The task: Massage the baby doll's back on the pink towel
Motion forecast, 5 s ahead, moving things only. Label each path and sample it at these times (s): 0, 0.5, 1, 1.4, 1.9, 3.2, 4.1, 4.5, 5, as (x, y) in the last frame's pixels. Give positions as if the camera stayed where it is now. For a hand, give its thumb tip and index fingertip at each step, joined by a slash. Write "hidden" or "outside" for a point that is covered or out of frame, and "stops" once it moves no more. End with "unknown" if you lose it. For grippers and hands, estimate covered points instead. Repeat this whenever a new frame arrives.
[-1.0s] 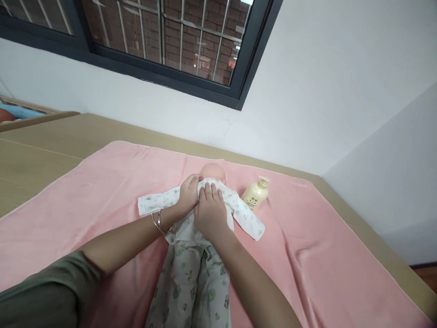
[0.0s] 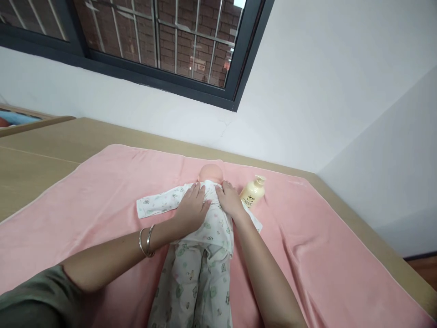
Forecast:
baby doll in printed white pajamas: (204, 230) (203, 230) (198, 231) (203, 231) (205, 232) (201, 230) (201, 224) (197, 223) (197, 223)
left hand: (208, 199)/(205, 187) (206, 192)/(204, 187) (205, 187)/(202, 184) (208, 194)/(205, 189) (209, 198)/(206, 189) (204, 188)/(202, 190) (203, 188)/(202, 183) stops
right hand: (217, 185)/(220, 181) (212, 191)/(218, 187) (210, 195)/(210, 195) (213, 190)/(218, 187) (213, 190)/(217, 186) (210, 190)/(213, 184) (209, 184)/(213, 184) (207, 188)/(213, 182) (208, 189)/(214, 184)

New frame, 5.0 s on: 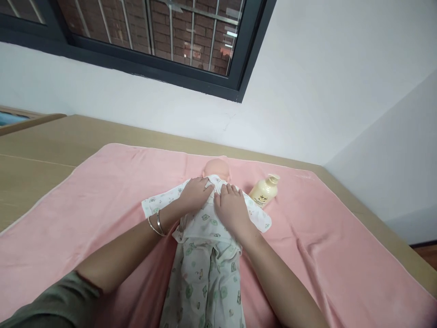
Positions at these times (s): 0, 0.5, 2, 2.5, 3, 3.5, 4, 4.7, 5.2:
left hand: (211, 185)/(210, 188) (214, 192)/(213, 189) (211, 198)/(213, 199) (213, 194)/(212, 184) (212, 191)/(209, 190) (200, 184)/(205, 185) (204, 186)/(202, 198) (197, 236)/(192, 238) (193, 229)/(188, 241)
right hand: (217, 191)/(222, 185) (219, 188)/(223, 182) (220, 188)/(227, 180) (223, 187)/(221, 184) (220, 192)/(221, 182) (209, 196)/(211, 181) (209, 198)/(208, 184) (223, 243)/(219, 234) (236, 239)/(237, 248)

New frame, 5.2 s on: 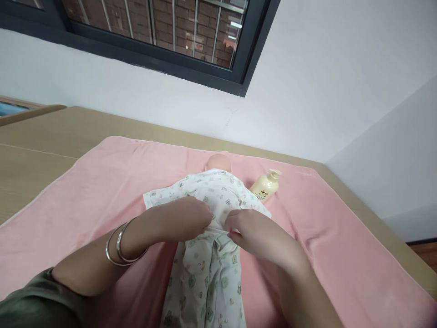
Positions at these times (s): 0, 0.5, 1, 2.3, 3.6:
right hand: (236, 231)/(238, 240) (244, 238)/(233, 239) (244, 233)/(241, 240) (223, 234)/(219, 236) (273, 177)/(271, 168)

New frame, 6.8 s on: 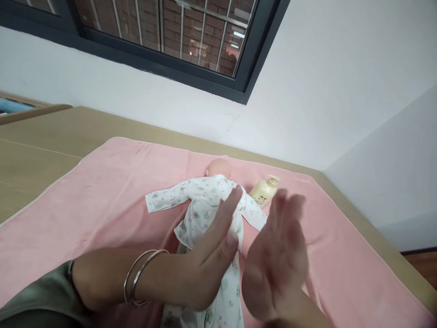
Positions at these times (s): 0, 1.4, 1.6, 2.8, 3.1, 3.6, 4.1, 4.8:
left hand: (239, 240)/(242, 193) (207, 187)/(214, 179) (207, 188)/(214, 180) (214, 189)/(213, 181) (216, 192)/(215, 187) (216, 192)/(214, 182) (215, 188)/(212, 183) (214, 187)/(211, 183)
right hand: (226, 237)/(263, 205) (219, 189)/(221, 178) (215, 197)/(213, 184) (222, 190)/(224, 183) (224, 187)/(228, 179) (223, 185)/(229, 179) (224, 189)/(225, 189) (224, 189)/(226, 185)

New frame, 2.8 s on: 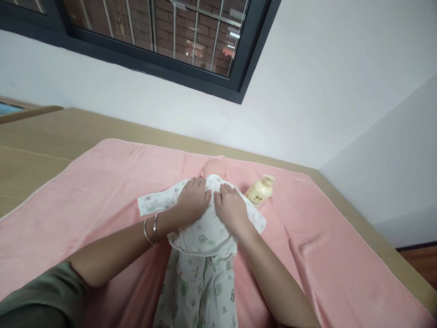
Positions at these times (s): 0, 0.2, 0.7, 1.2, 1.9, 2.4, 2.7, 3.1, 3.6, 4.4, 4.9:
left hand: (209, 190)/(208, 182) (210, 194)/(210, 188) (211, 194)/(209, 184) (210, 189)/(207, 185) (208, 188)/(206, 184) (210, 195)/(209, 185) (209, 187)/(206, 186) (212, 193)/(210, 184) (211, 187)/(207, 184) (210, 186)/(206, 188) (212, 190)/(209, 192)

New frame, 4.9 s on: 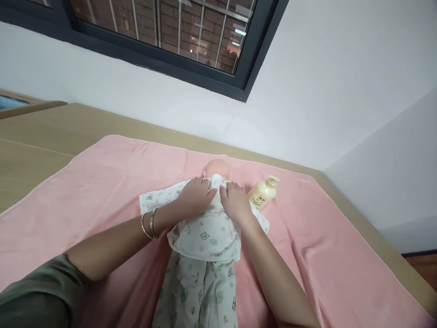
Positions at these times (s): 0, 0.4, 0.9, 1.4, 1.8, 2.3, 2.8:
left hand: (214, 190)/(211, 192) (213, 192)/(211, 192) (211, 186)/(207, 188) (203, 197)/(204, 200) (202, 193)/(206, 191) (220, 199)/(228, 183) (287, 317)/(314, 302)
right hand: (222, 186)/(224, 186) (221, 185)/(223, 185) (220, 191)/(222, 188) (209, 199)/(208, 184) (211, 199)/(209, 185) (212, 222)/(204, 208) unknown

